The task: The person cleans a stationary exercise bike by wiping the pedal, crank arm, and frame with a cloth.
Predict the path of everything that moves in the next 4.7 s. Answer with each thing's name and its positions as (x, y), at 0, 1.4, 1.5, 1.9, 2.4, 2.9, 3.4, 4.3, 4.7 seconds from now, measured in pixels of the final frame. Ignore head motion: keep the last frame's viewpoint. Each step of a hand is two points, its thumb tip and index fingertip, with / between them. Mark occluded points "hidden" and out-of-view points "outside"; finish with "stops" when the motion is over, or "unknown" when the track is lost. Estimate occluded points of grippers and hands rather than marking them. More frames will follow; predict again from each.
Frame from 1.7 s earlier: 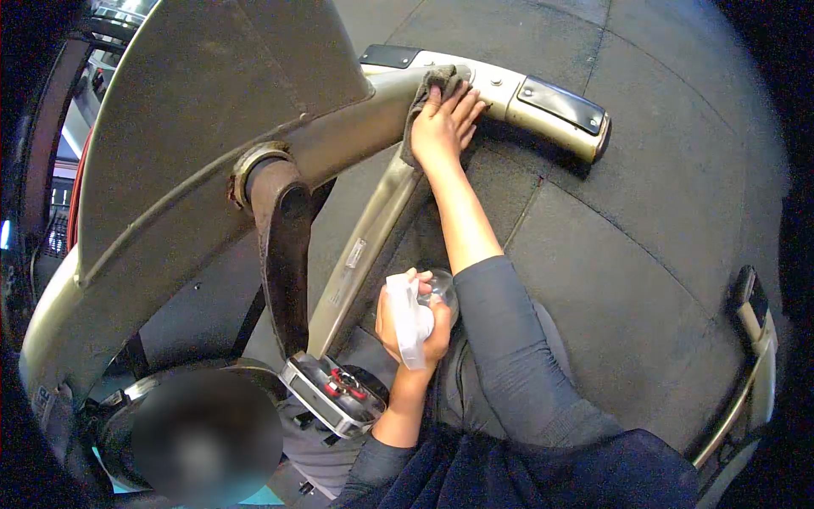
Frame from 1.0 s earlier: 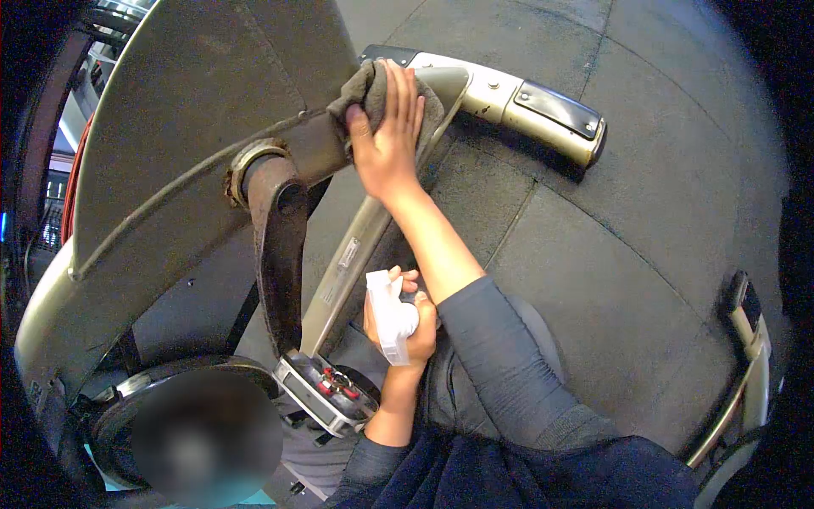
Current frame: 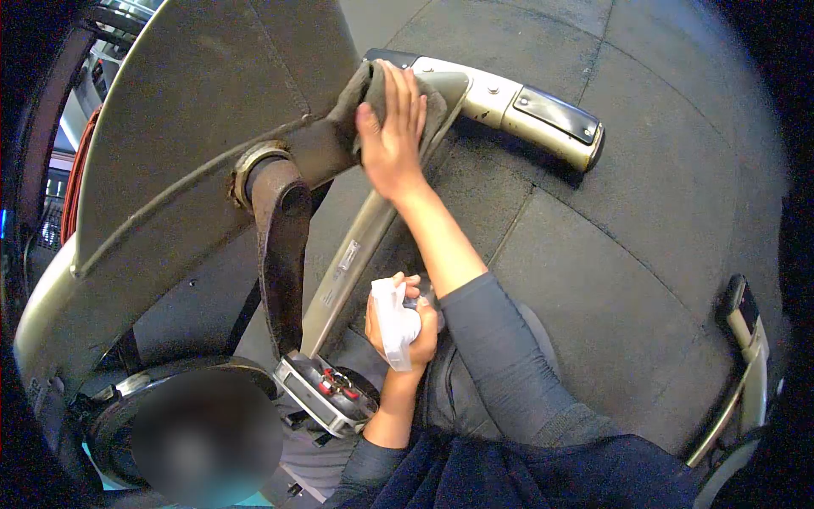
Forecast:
gray cleaning cloth: (384, 108) (435, 94) (440, 100) (416, 104) (416, 100) (411, 105) (376, 107) (366, 113) (435, 108)
right hand: (355, 110)/(386, 65) (437, 77)/(465, 74) (439, 85)/(468, 85) (376, 109)/(424, 74) (384, 107)/(421, 66) (374, 108)/(426, 74) (336, 127)/(383, 68) (316, 153)/(352, 80) (407, 99)/(450, 76)

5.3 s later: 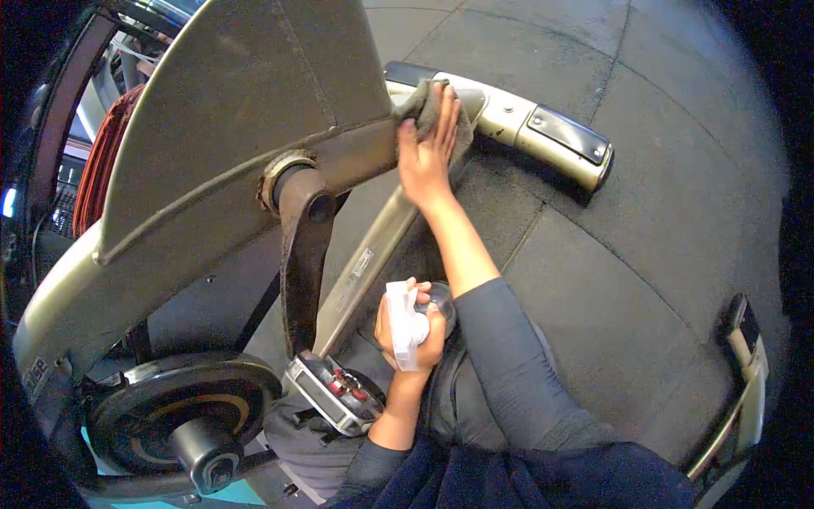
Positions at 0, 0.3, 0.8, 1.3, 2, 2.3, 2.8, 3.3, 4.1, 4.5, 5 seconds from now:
gray cleaning cloth: (432, 117) (460, 116) (388, 147) (442, 122) (432, 123) (447, 121) (424, 124) (432, 131) (449, 116) (385, 138) (455, 121)
right hand: (400, 121)/(442, 84) (440, 104)/(479, 94) (371, 134)/(418, 105) (450, 95)/(462, 89) (428, 97)/(448, 83) (434, 97)/(464, 85) (396, 108)/(420, 79) (404, 113)/(453, 97) (422, 103)/(455, 83) (366, 132)/(401, 92) (443, 101)/(469, 89)

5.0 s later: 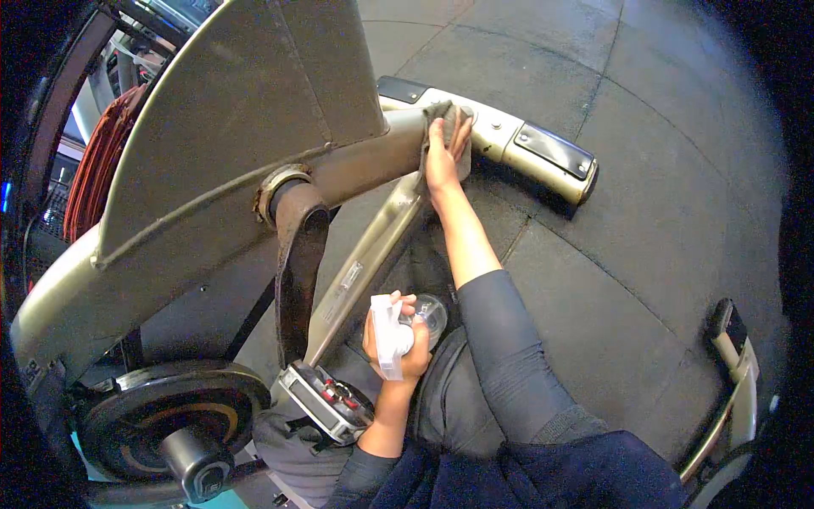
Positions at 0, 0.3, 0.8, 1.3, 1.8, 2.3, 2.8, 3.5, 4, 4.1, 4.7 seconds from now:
gray cleaning cloth: (445, 137) (448, 138) (413, 145) (409, 243) (433, 255) (443, 272) (444, 274) hidden hidden hidden (42, 363)
clear spray bottle with white trigger: (402, 331) (401, 332) (400, 330) (433, 362) (439, 479) outside hidden (251, 498) (266, 493) (263, 490) (263, 473)
left hand: (415, 319)/(396, 293) (414, 320)/(397, 297) (420, 317)/(406, 302) (438, 344)/(426, 331) (433, 465)/(432, 455) outside unknown
right hand: (434, 118)/(460, 106) (443, 119)/(468, 110) (395, 134)/(443, 125) (422, 226)/(408, 214) (440, 231)/(421, 225) (450, 243)/(429, 237) (449, 250)/(431, 243) unknown

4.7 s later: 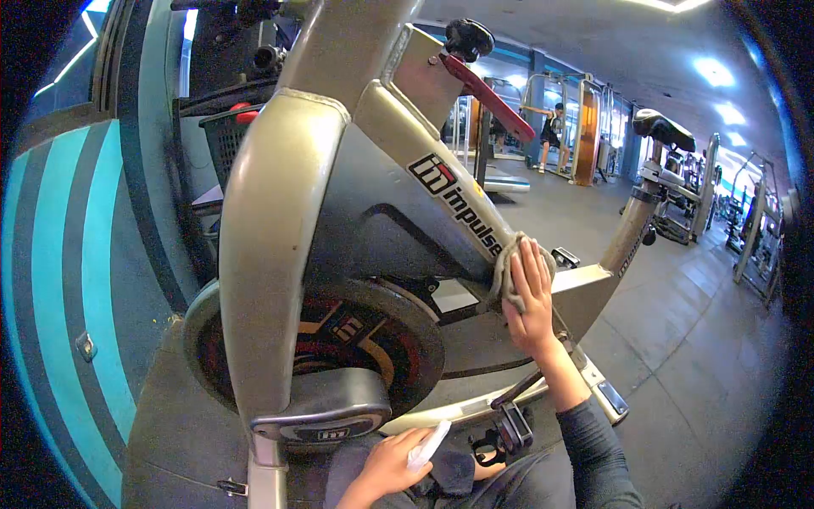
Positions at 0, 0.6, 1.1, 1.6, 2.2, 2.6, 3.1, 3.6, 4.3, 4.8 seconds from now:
gray cleaning cloth: (519, 271) (438, 192) (496, 257) (419, 138) (451, 250) (509, 256) (415, 241) (528, 196) (491, 214) (521, 246)
right hand: (502, 294)/(510, 249) (401, 218)/(404, 148) (481, 291)/(483, 245) (404, 179)/(396, 107) (444, 276)/(427, 239) (504, 282)/(495, 228) (421, 264)/(391, 237) (526, 229)/(517, 187) (481, 234)/(495, 194) (513, 257)/(521, 224)

